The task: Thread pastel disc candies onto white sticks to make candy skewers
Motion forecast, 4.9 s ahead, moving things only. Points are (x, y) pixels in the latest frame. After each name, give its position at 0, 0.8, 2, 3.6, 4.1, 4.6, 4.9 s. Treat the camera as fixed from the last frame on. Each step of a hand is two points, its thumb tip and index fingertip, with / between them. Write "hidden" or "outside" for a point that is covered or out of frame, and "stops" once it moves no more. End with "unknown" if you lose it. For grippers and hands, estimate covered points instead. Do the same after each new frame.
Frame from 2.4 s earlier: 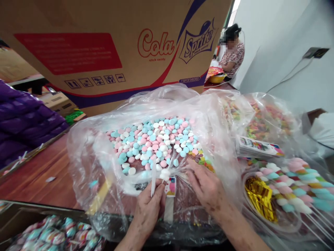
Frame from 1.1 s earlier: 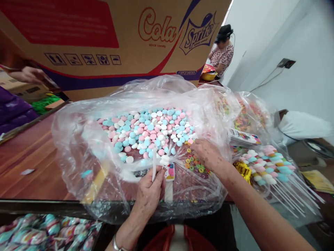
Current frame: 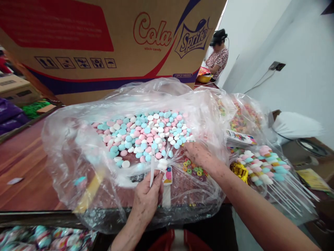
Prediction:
bunch of white sticks: (152, 172) (162, 172) (151, 172) (153, 172) (161, 170) stops
candy skewer with white base candy: (162, 165) (169, 167) (161, 165) (162, 166) (167, 165) stops
yellow ring candy: hidden (178, 150) (164, 157) (166, 158) (171, 159) stops
left hand: (163, 173)/(164, 179) (165, 178)/(168, 186) (161, 174)/(164, 181) (162, 174)/(164, 181) (164, 176)/(166, 185) stops
right hand: (187, 152)/(186, 156) (179, 151)/(177, 150) (180, 146)/(175, 145) (177, 156)/(172, 156) (178, 146)/(179, 144) (176, 147)/(178, 144) (175, 149)/(173, 144)

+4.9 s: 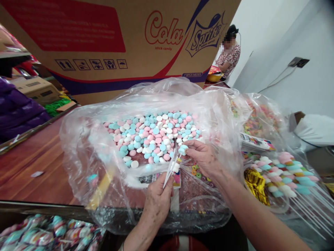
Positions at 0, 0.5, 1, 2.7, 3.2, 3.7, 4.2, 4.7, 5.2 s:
bunch of white sticks: (169, 172) (170, 173) (167, 174) (156, 173) (156, 173) (157, 172) (165, 172) stops
candy skewer with white base candy: (175, 167) (176, 168) (174, 171) (166, 165) (167, 166) (168, 165) (173, 166) (177, 166) (176, 166)
yellow ring candy: (178, 160) (179, 162) hidden (168, 162) (168, 162) (170, 162) (175, 164) stops
blue disc candy: (183, 150) (182, 155) (175, 165) (169, 156) (169, 157) (171, 157) (178, 159) stops
left hand: (172, 177)/(173, 188) (172, 177)/(174, 188) (170, 177)/(170, 190) (168, 173)/(167, 191) (169, 174)/(167, 189) (170, 174)/(168, 187) (172, 177)/(171, 190) (173, 177)/(174, 188) (173, 176)/(174, 188)
right hand: (185, 151)/(183, 145) (187, 158)/(178, 150) (181, 170)/(171, 160) (183, 148)/(184, 150) (187, 150)/(186, 153) (186, 153)/(181, 155) (187, 152)/(183, 151) (188, 147)/(185, 145) (201, 160)/(194, 162)

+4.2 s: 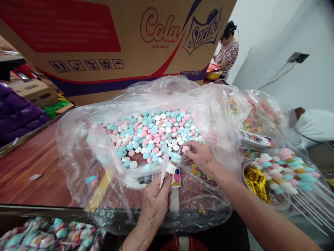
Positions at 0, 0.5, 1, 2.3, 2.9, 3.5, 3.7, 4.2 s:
bunch of white sticks: (164, 172) (167, 172) (166, 172) (177, 179) (170, 174) (163, 172) stops
candy skewer with white base candy: (172, 166) (175, 166) (175, 165) (179, 167) (177, 169) (172, 165) stops
blue disc candy: (176, 158) (179, 159) (178, 158) (183, 162) (180, 165) (175, 159) stops
green ring candy: hidden hidden hidden (188, 156) (183, 159) (178, 154) stops
left hand: (171, 177)/(170, 190) (172, 176)/(174, 187) (172, 176)/(173, 188) (174, 182)/(179, 181) (173, 179)/(173, 194) (172, 176)/(172, 190) (172, 176)/(173, 188) (173, 176)/(172, 191)
right hand: (185, 151)/(182, 150) (187, 146)/(184, 144) (200, 159)/(193, 161) (194, 157)/(187, 154) (189, 164)/(182, 161) (186, 147)/(184, 147) (190, 146)/(189, 147) (191, 154)/(186, 155)

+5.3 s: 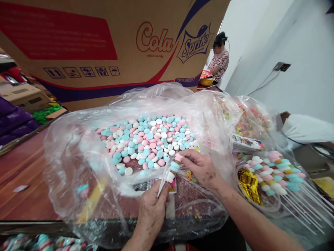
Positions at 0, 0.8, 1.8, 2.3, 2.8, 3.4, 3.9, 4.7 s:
bunch of white sticks: (163, 181) (164, 178) (163, 176) hidden hidden (174, 197) (140, 179) (143, 177)
candy skewer with white base candy: (173, 169) (174, 169) (180, 168) (194, 165) (276, 156) hidden hidden hidden
blue disc candy: (175, 167) (175, 165) (179, 165) (195, 163) (278, 157) hidden hidden hidden
pink disc candy: (178, 158) (185, 159) (215, 157) (232, 154) (291, 147) hidden hidden hidden
left hand: (168, 184)/(168, 199) (170, 182)/(171, 198) (180, 183)/(174, 201) unknown
right hand: (181, 159)/(177, 157) (180, 161)/(180, 149) (188, 165)/(182, 152) (187, 172)/(193, 148) (274, 158)/(270, 144) (190, 219)/(190, 195) (191, 163)/(185, 156) (184, 153)/(179, 153)

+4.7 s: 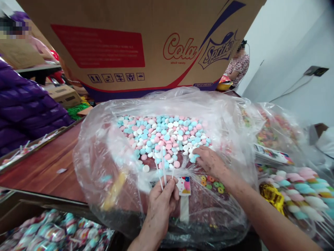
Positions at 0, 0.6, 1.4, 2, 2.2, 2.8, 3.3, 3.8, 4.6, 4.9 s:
bunch of white sticks: (162, 174) (167, 177) (169, 177) (169, 177) (169, 177) (170, 177) (170, 177) (171, 177) (183, 176) (183, 176)
candy skewer with blue base candy: (173, 172) (179, 168) (181, 168) (181, 169) (181, 169) (182, 169) (182, 169) (183, 169) (191, 174) (191, 173)
blue disc candy: (194, 158) (196, 167) (202, 169) (201, 168) (201, 167) (200, 166) (199, 167) (197, 166) (203, 157) (201, 157)
left hand: (176, 178)/(177, 185) (179, 181)/(181, 188) (180, 180)/(182, 188) (180, 181)/(182, 189) (180, 181)/(181, 188) (180, 181)/(182, 190) (180, 181)/(181, 191) (181, 181)/(182, 193) (187, 186)/(188, 197) (187, 185)/(189, 195)
right hand: (200, 157)/(195, 156) (200, 168)/(199, 174) (205, 165)/(199, 164) (204, 166)/(199, 166) (203, 169)/(197, 171) (205, 167)/(200, 169) (203, 165)/(198, 166) (202, 167)/(197, 170) (205, 157)/(204, 154) (203, 159)/(200, 153)

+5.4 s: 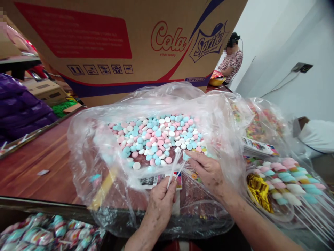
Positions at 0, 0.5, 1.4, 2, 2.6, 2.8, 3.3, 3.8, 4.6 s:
bunch of white sticks: (172, 172) (169, 172) (172, 173) (179, 175) (174, 174) (163, 174) (157, 174) stops
candy skewer with blue base candy: (181, 169) (176, 172) (179, 174) (183, 176) (179, 177) (171, 172) (167, 172) stops
blue disc candy: (186, 156) (175, 173) (178, 174) (182, 177) (179, 177) (170, 173) (167, 173) stops
orange ring candy: hidden hidden (200, 159) (195, 157) (183, 170) (174, 166) (168, 165) stops
left hand: (176, 182)/(178, 193) (174, 180)/(176, 187) (176, 182)/(177, 193) (179, 184)/(182, 190) (177, 183)/(179, 193) (171, 181)/(172, 194) (167, 180)/(170, 189) (167, 180)/(170, 189) (167, 180)/(169, 192)
right hand: (191, 160)/(184, 153) (191, 163)/(184, 155) (199, 164)/(198, 162) (194, 163)/(193, 156) (188, 169)/(181, 164) (182, 155)/(174, 152) (170, 159)/(169, 160) (171, 146)/(165, 143) (189, 146)/(183, 147)

